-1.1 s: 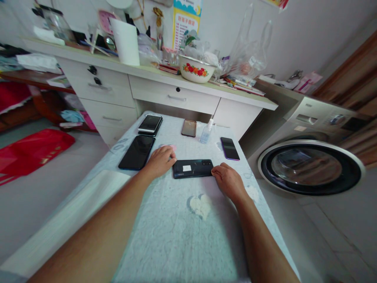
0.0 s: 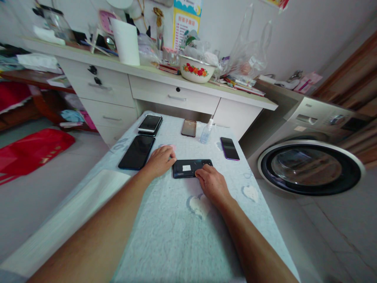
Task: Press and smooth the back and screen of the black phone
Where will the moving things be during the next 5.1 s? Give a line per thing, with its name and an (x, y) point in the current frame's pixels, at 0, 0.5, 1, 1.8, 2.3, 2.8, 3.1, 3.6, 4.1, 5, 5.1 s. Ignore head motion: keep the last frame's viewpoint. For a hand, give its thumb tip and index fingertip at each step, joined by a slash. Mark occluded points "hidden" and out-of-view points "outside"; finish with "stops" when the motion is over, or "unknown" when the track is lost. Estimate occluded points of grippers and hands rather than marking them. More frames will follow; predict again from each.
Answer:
right hand: (198, 175)/(196, 178) (204, 173)/(201, 176) (211, 172)/(208, 174) (204, 174)/(201, 177) (202, 174)/(199, 177) (211, 172)/(208, 174) (212, 172)/(209, 174) (212, 172)/(208, 175) (205, 173)/(202, 176) (194, 175)/(191, 177) (195, 174)/(193, 178)

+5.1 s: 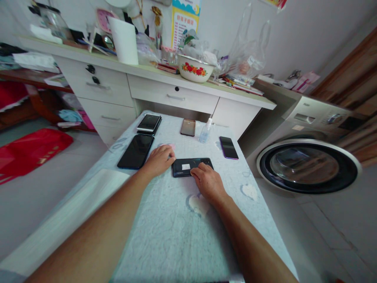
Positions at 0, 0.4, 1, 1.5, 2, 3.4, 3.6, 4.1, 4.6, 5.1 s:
right hand: (194, 173)/(192, 177) (203, 172)/(199, 175) (212, 170)/(209, 172) (213, 169)/(210, 171) (213, 167)/(210, 166) (212, 163)/(209, 163) (214, 167)/(211, 168) (214, 167)/(211, 168) (212, 161)/(209, 163) (210, 159)/(208, 160)

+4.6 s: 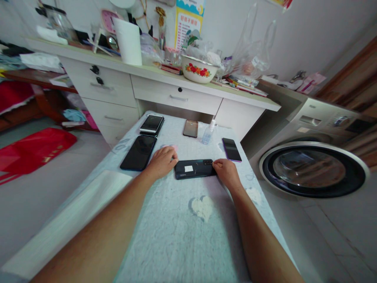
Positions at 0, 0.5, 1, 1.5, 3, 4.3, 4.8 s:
right hand: (215, 164)/(212, 165) (214, 161)/(211, 162) (217, 169)/(214, 170) (219, 172)/(216, 174) (214, 162)/(212, 164) (206, 163)/(204, 166) (212, 162)/(211, 167)

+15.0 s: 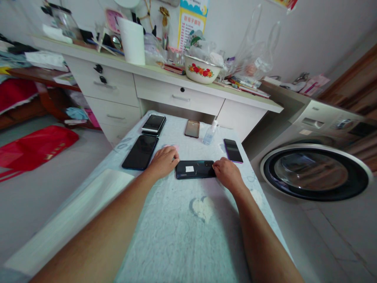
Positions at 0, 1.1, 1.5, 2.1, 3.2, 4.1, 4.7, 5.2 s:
right hand: (216, 165)/(214, 170) (206, 166)/(204, 170) (205, 163)/(203, 165) (210, 160)/(209, 164) (214, 164)/(215, 168) (205, 167)/(204, 171) (212, 165)/(211, 168) (216, 163)/(214, 168)

